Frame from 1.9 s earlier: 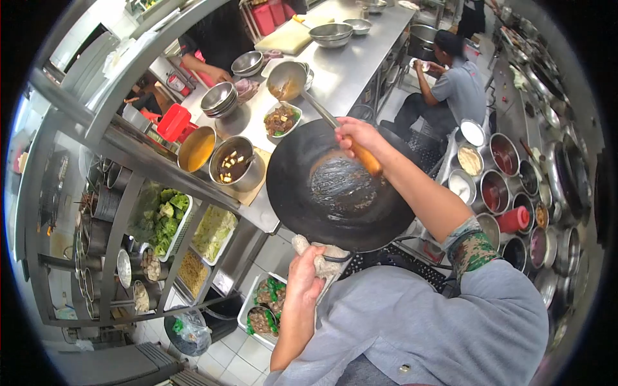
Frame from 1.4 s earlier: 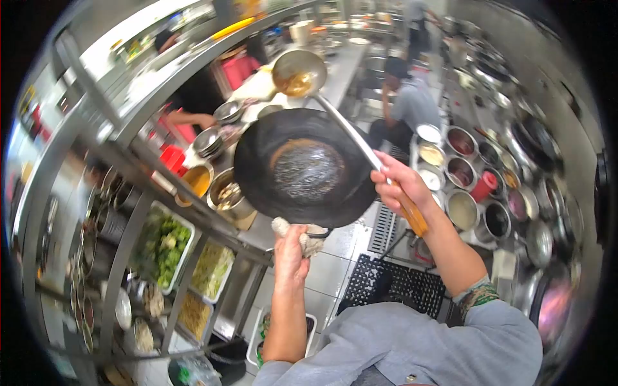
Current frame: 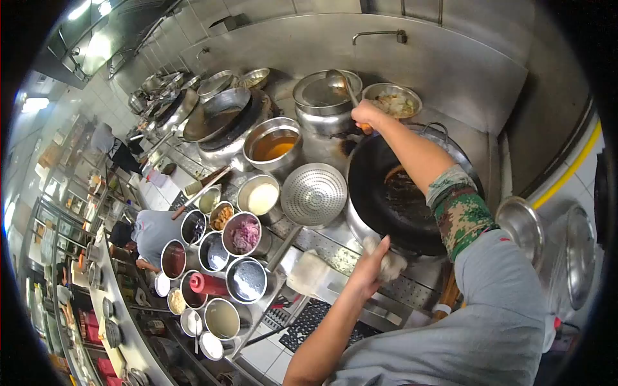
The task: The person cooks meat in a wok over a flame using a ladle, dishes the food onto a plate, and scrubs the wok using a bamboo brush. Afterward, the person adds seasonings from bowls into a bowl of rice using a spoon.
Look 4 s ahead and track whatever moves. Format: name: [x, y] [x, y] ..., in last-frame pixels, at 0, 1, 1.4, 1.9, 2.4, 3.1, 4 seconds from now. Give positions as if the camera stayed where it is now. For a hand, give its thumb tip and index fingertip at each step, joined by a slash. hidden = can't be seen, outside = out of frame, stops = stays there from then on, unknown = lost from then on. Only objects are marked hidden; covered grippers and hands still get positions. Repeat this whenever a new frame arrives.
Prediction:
steel ladle with wooden handle: [351, 95] [413, 91] [447, 179] [468, 229] [411, 139] [333, 94] [471, 193]
crumpled beige cloth: [386, 261] [316, 271] stops
left hand: [385, 244]/[388, 248] [321, 269]/[301, 258] [369, 196]/[373, 168] [426, 196]/[434, 178] [239, 332]/[262, 346] [309, 274]/[296, 254] [411, 262]/[406, 256]
right hand: [354, 111]/[353, 114] [427, 127]/[428, 114] [457, 255]/[462, 228] [464, 310]/[472, 282] [435, 192]/[432, 173] [353, 94]/[357, 95] [481, 246]/[483, 223]

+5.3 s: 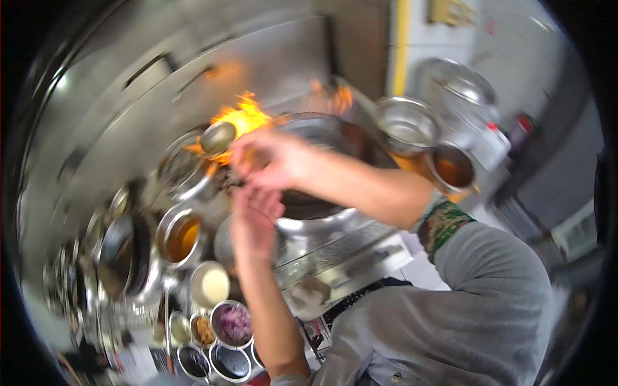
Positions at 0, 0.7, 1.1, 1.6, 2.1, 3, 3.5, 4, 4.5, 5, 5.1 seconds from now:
steel ladle with wooden handle: [235, 148] [323, 166] [295, 184] [290, 193] [295, 177] [270, 193] [262, 190] [271, 201] [266, 197] [370, 141] [389, 134]
bamboo wok brush: hidden [411, 193] [402, 153] [310, 165] [323, 154] [355, 113] [340, 127] [353, 113] [371, 105] [378, 115] [414, 110]
left hand: [240, 191]/[259, 182] [318, 162]/[328, 164] [266, 222]/[259, 212] [275, 209]/[266, 219] [277, 197]/[263, 197] [239, 242]/[231, 235] [277, 266]/[267, 265] [265, 272]/[259, 274] [272, 268]/[266, 269] [382, 205]/[375, 201] [398, 189]/[387, 179]
right hand: [236, 148]/[234, 143] [417, 229]/[424, 210] [428, 183]/[417, 169] [335, 158]/[334, 158] [346, 156]/[345, 155] [380, 115]/[374, 109] [375, 125]/[366, 121] [396, 122]/[383, 116] [407, 119]/[395, 114] [407, 131]/[401, 114] [435, 124]/[431, 117]

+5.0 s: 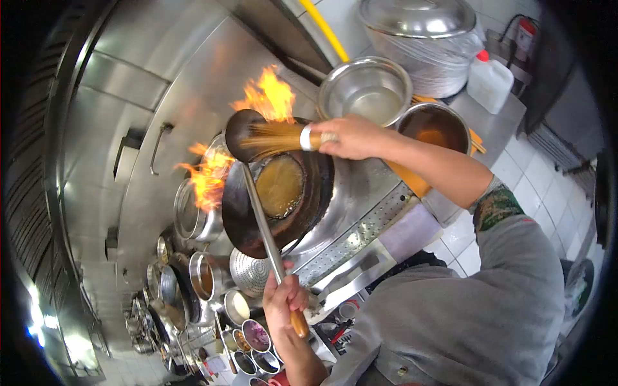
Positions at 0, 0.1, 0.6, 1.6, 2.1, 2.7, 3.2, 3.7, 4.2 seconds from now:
steel ladle with wooden handle: [259, 210] [281, 191] [368, 129] hidden hidden [368, 82] stops
bamboo wok brush: [290, 138] [336, 104] [238, 125] [266, 192] [248, 194] [267, 184] [247, 198] [285, 194] [253, 174]
left hand: [287, 275]/[288, 264] [310, 246]/[305, 228] [392, 150]/[362, 139] [301, 309]/[293, 296] [316, 304]/[306, 291] outside outside/[129, 383] [229, 367]/[215, 370] [242, 366]/[223, 367]
right hand: [326, 147]/[315, 124] [365, 119]/[363, 102] [293, 133]/[285, 109] [266, 179]/[262, 172] [262, 185]/[256, 179] [278, 178]/[277, 169] [266, 193]/[264, 185] [300, 184]/[300, 177] [276, 169]/[275, 163]

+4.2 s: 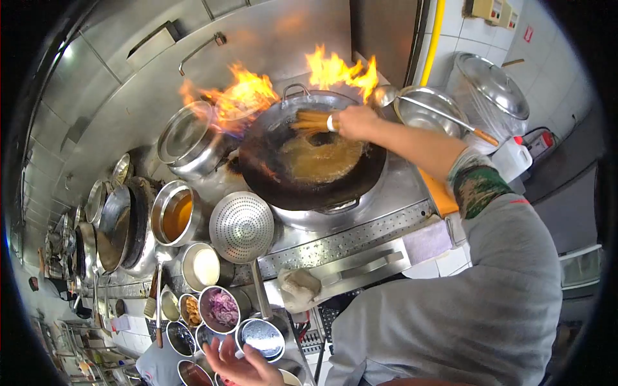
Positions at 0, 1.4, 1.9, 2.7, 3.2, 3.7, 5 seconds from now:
black wok: [313, 152] [313, 152] [314, 153] [228, 107] [282, 154] [315, 151] [317, 150]
bamboo wok brush: [319, 122] [299, 155] [387, 77] [423, 188] stops
left hand: [238, 352]/[201, 349] [311, 280]/[296, 266] [362, 211]/[349, 216] [215, 88]/[204, 100] [338, 211]/[321, 219] [353, 213]/[343, 213] [553, 192]/[566, 161]
right hand: [349, 129]/[346, 124] [334, 157]/[324, 146] [418, 96]/[416, 82] [574, 224]/[568, 190] unknown

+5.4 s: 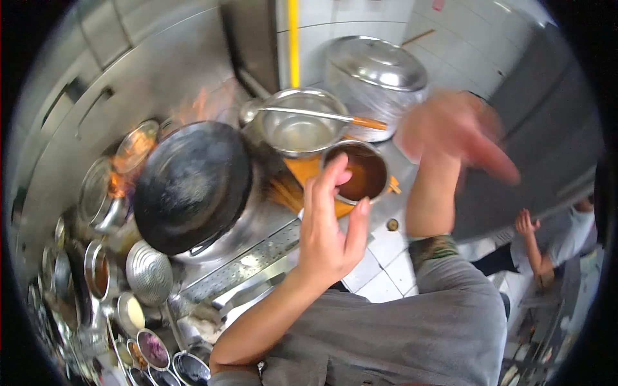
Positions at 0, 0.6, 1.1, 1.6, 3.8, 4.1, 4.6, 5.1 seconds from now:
steel ladle with wooden handle: [307, 113] [264, 105] [99, 191] [78, 199] [299, 118] stops
left hand: [355, 198]/[339, 158] [214, 330]/[205, 323] [205, 374]/[193, 369] [194, 378]/[185, 374] [338, 353]/[334, 347] [324, 367]/[324, 363] [322, 385]/[320, 380] outside
right hand: [429, 127]/[399, 105] [312, 129]/[308, 119] [109, 212]/[108, 206] [72, 196]/[73, 194] [204, 340]/[193, 368] [267, 364]/[266, 378] [301, 327]/[296, 351] unknown

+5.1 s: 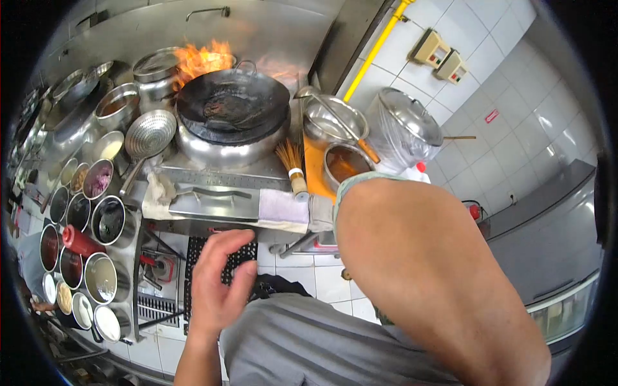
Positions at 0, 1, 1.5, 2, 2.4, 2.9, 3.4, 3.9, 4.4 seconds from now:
black wok: [233, 100] [233, 100] [233, 100] [233, 100] [233, 100] [233, 100] [235, 100] [226, 74] [212, 45]
bamboo wok brush: [293, 168] [293, 168] [294, 164] [294, 101] [223, 97] [253, 89] [287, 71] [299, 130] [290, 156]
left hand: [250, 263]/[247, 237] [343, 234]/[354, 158] [245, 210]/[232, 172] [228, 160]/[225, 143] [191, 184]/[186, 167] [168, 184]/[162, 175] [240, 131]/[230, 129] [222, 78]/[207, 78] [209, 13]/[198, 18]
right hand: [564, 233]/[562, 200] [563, 286]/[579, 238] [291, 182]/[305, 168] [309, 129]/[313, 110] [241, 94]/[243, 94] [265, 86]/[267, 84] [299, 82]/[299, 76] [312, 151]/[317, 147] [301, 182]/[308, 172]

